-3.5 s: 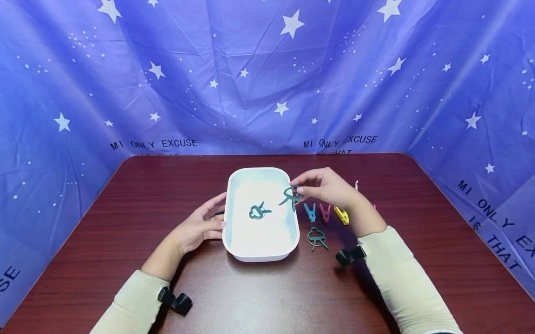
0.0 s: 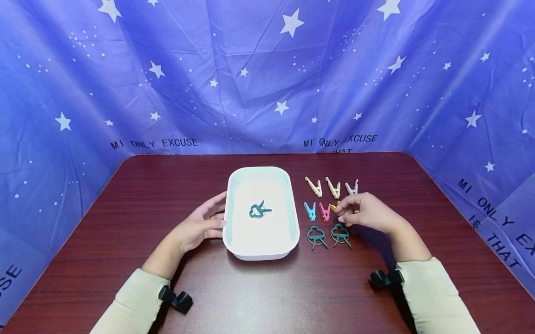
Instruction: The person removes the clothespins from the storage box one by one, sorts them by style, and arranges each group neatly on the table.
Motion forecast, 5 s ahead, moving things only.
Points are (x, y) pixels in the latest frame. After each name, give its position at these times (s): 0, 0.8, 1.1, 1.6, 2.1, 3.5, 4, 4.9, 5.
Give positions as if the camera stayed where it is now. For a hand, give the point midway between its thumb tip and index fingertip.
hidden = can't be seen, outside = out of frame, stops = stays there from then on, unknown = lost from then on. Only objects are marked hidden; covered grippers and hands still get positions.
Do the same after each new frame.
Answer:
dark green clip: (259, 211) (259, 211) (259, 211) (259, 211) (259, 211) (259, 211) (256, 210) (247, 198) (246, 195)
right hand: (344, 218) (328, 204) (314, 196) (288, 187) (264, 183) (257, 208) (260, 209) (249, 194) (250, 192)

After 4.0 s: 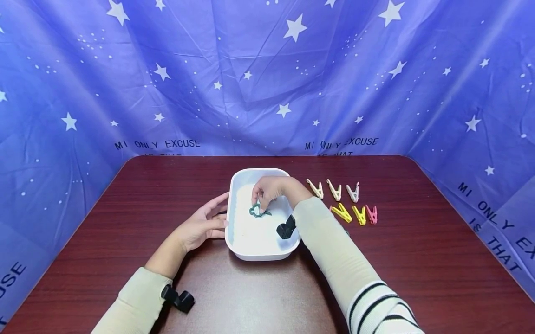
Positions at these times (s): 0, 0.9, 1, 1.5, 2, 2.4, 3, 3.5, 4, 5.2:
dark green clip: (258, 211) (249, 198) (249, 195) (257, 185) (264, 181) (270, 180) (286, 189) (300, 194) (315, 202) (355, 222)
right hand: (261, 210) (252, 195) (252, 193) (261, 183) (268, 178) (276, 178) (293, 186) (307, 192) (324, 198) (364, 218)

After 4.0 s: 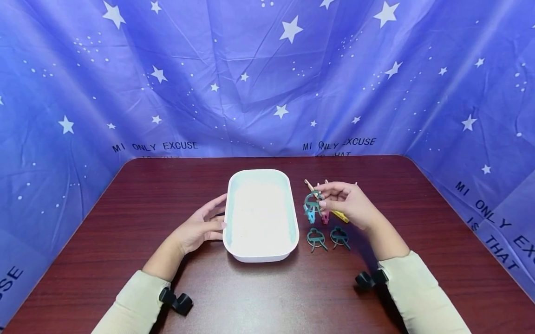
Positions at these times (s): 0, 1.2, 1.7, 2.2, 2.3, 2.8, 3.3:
dark green clip: (313, 202) (353, 222) (360, 234) stops
right hand: (322, 198) (361, 218) (370, 231) (369, 233) (368, 233) (366, 232) (356, 211)

